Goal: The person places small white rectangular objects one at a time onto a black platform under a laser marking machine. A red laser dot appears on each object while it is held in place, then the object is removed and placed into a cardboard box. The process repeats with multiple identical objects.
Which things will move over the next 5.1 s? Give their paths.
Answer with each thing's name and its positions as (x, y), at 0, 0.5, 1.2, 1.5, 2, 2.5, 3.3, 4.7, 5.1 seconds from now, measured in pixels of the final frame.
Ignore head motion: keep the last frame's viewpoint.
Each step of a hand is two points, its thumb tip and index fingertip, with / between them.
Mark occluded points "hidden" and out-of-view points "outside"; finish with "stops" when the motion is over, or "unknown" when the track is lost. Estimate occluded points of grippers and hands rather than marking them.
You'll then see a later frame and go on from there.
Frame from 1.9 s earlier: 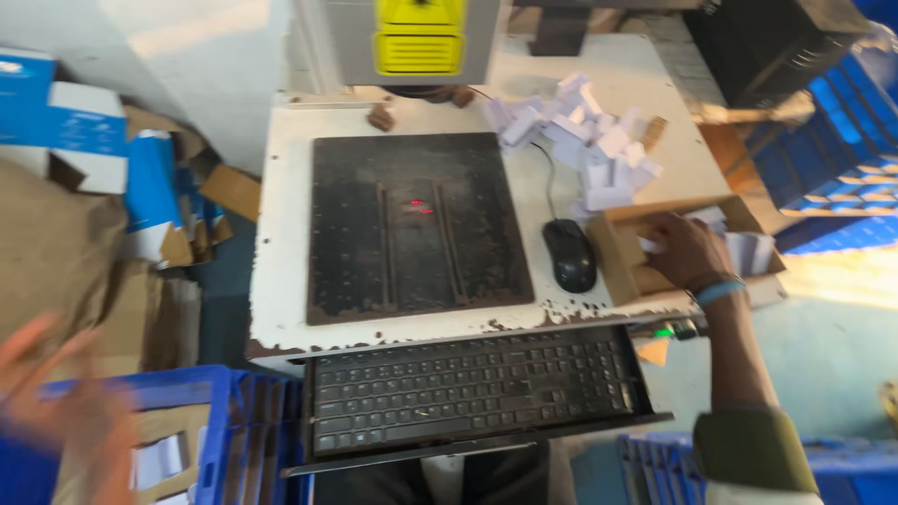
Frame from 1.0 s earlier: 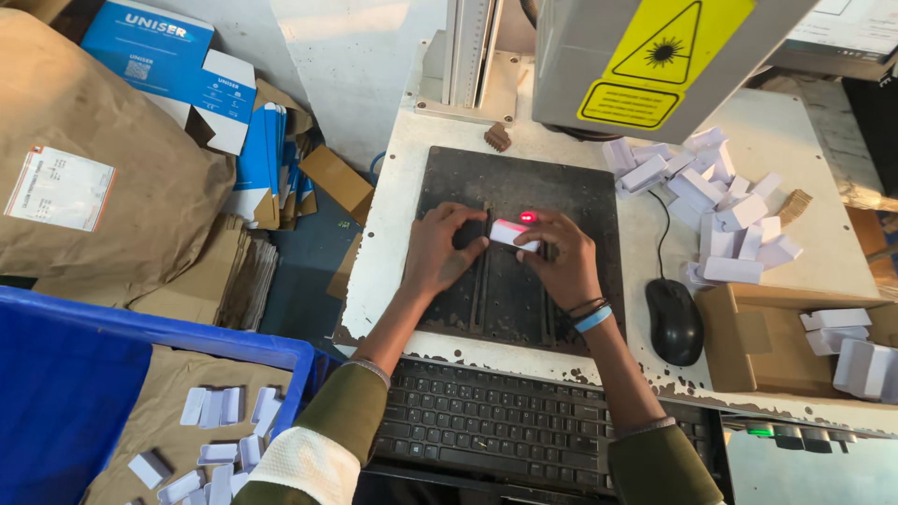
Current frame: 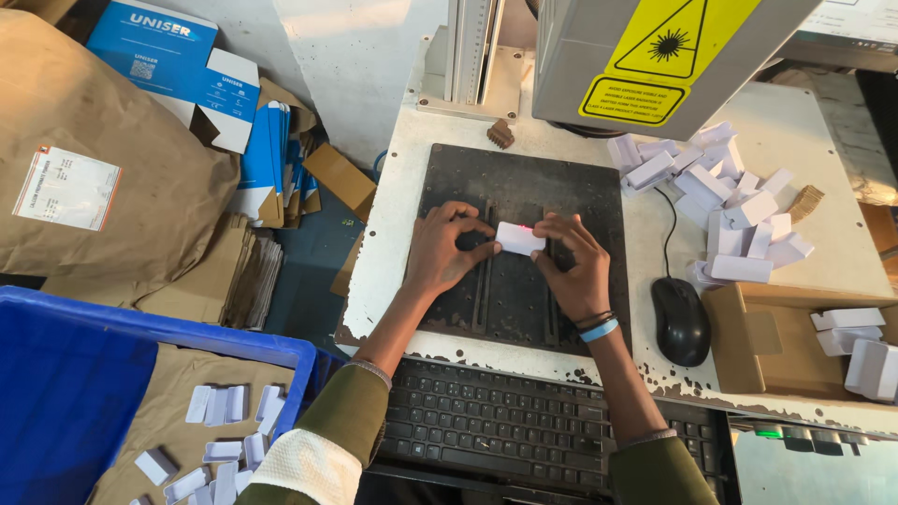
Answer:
small white rectangular plastic casing: (519, 238) (523, 236) (527, 229) (527, 229) (524, 227) (521, 226) (522, 224) (534, 224) (534, 224)
left hand: (499, 252)/(487, 237) (499, 249)/(490, 237) (503, 244)/(495, 233) (504, 244)/(496, 234) (503, 243)/(494, 231) (499, 243)/(490, 230) (499, 242)/(491, 229) (476, 205)/(478, 211) (477, 207)/(476, 212)
right hand: (538, 253)/(538, 232) (531, 250)/(544, 221) (536, 246)/(548, 215) (536, 245)/(548, 214) (534, 243)/(546, 212) (530, 242)/(542, 211) (532, 241)/(543, 208) (611, 456)/(623, 442) (612, 461)/(621, 449)

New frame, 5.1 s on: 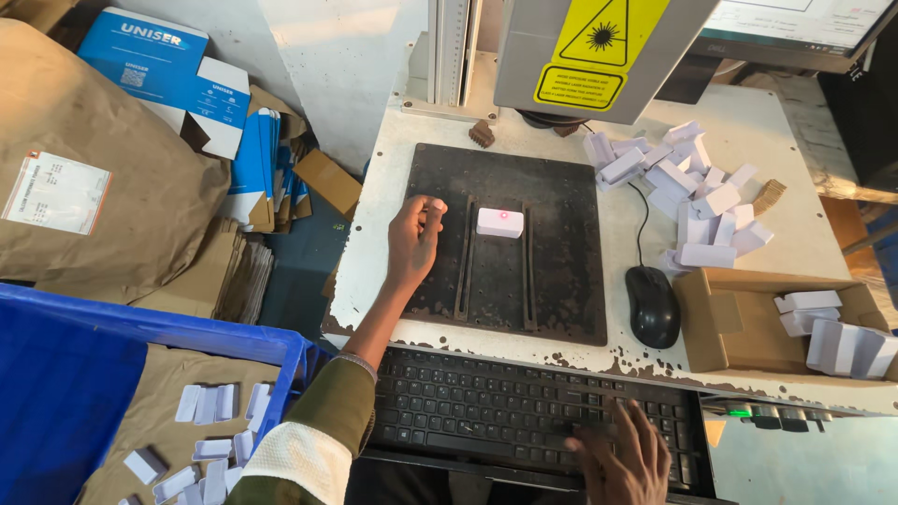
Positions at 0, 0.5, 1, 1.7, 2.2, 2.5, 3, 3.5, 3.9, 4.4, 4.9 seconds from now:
left hand: (439, 203)/(441, 209) (451, 213)/(445, 209) (453, 216)/(447, 210) (454, 217)/(448, 211) (452, 217)/(448, 213) (453, 217)/(450, 213) (451, 216)/(450, 213) (444, 213)/(450, 213) (435, 215)/(449, 217) stops
right hand: (573, 449)/(583, 437) (574, 294)/(575, 289) (555, 234)/(558, 229) (546, 238)/(546, 230) (543, 239)/(545, 232) (543, 239)/(545, 231) (543, 233)/(545, 227) (544, 233)/(544, 227) stops

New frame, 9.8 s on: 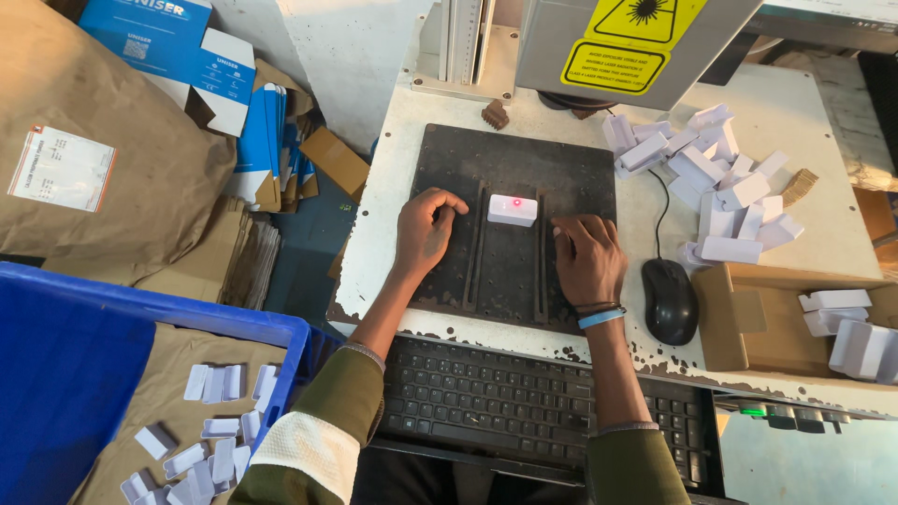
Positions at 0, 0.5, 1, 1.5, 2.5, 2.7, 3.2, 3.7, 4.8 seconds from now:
left hand: (449, 206)/(461, 209) (448, 210)/(462, 211) (449, 209)/(461, 212) (449, 208)/(463, 209) (465, 200)/(457, 220) (467, 203)/(454, 220) (469, 207)/(461, 204) (480, 220)/(470, 194) (483, 236)/(486, 227)

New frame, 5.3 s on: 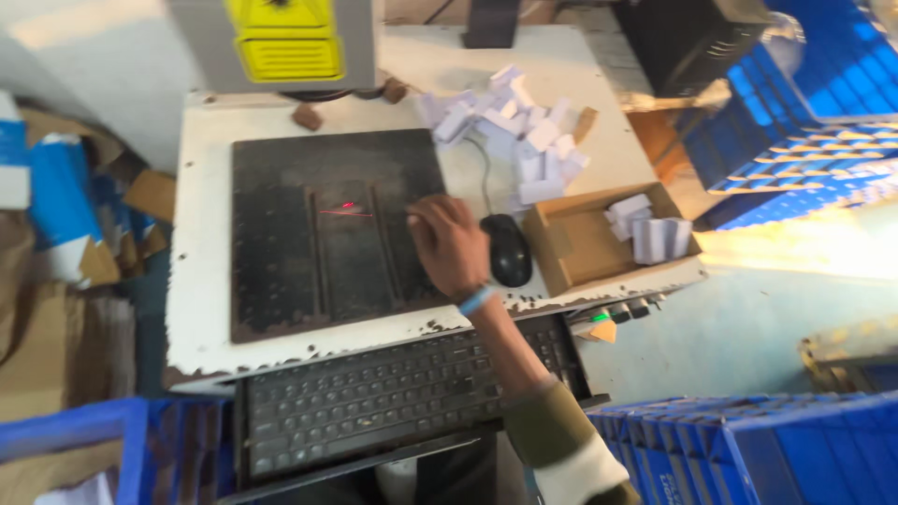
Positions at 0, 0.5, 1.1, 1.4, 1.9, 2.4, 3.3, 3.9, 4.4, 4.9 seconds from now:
small white rectangular plastic casing: (644, 241) (598, 212) (552, 182) (321, 212) (338, 209) (343, 207) (348, 209) (351, 207) stops
left hand: (45, 388)/(24, 386) outside (326, 209)/(312, 189) (339, 222)/(329, 195) (344, 222)/(337, 206) (344, 228)/(334, 201) (346, 227)/(339, 214) stops
right hand: (423, 220)/(426, 211) (623, 216)/(668, 209) (564, 199)/(573, 178) (387, 217)/(377, 200) (390, 211)/(381, 200) (389, 216)/(381, 187) (389, 217)/(389, 188) stops

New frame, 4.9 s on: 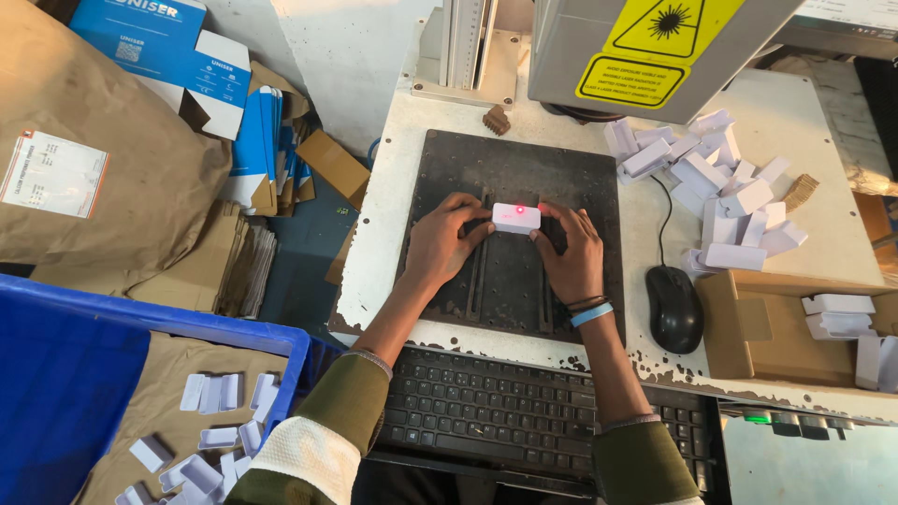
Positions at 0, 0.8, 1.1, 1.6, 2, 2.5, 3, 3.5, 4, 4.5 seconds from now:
left hand: (493, 229)/(486, 216) (492, 229)/(486, 215) (492, 227)/(486, 215) (492, 225)/(487, 214) (491, 225)/(488, 214) (478, 213)/(480, 200) (457, 204)/(459, 199) (455, 203)/(458, 196) (464, 207)/(466, 197) (465, 209)/(467, 200)
right hand: (534, 233)/(544, 205) (534, 232)/(543, 207) (533, 232)/(542, 207) (534, 232)/(543, 206) (533, 232)/(544, 205) (580, 297)/(590, 284) (574, 449)/(587, 428) (590, 248)/(585, 235) (563, 209)/(561, 196) (557, 212)/(558, 199)

